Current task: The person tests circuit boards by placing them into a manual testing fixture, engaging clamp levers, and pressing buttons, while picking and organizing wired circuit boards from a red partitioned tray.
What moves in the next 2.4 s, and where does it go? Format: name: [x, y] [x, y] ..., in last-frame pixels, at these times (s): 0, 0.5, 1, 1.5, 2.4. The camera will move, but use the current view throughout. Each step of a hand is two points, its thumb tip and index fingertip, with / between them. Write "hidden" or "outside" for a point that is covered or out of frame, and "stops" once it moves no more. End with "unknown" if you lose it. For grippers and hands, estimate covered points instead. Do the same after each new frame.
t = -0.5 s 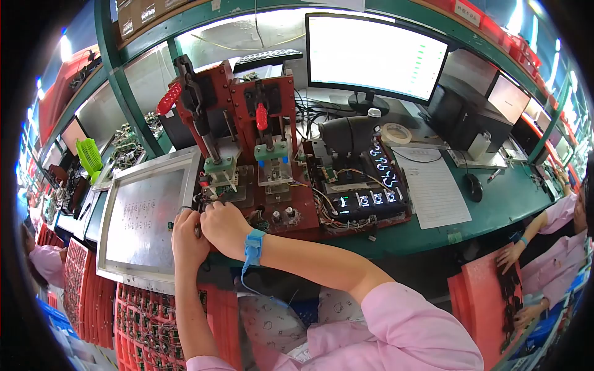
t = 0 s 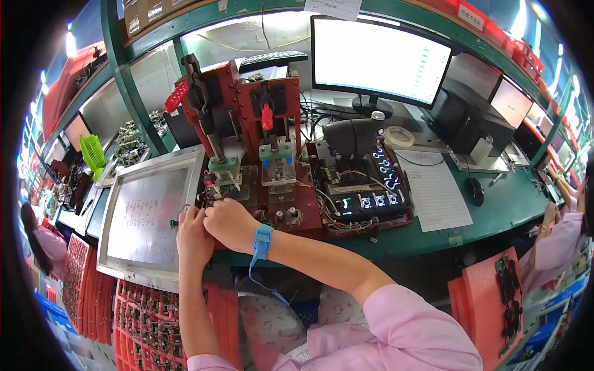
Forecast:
right hand: [213, 224]/[214, 224] [219, 224]/[220, 224] [222, 231]/[223, 230] [235, 247]/[227, 233] [244, 249]/[233, 232]

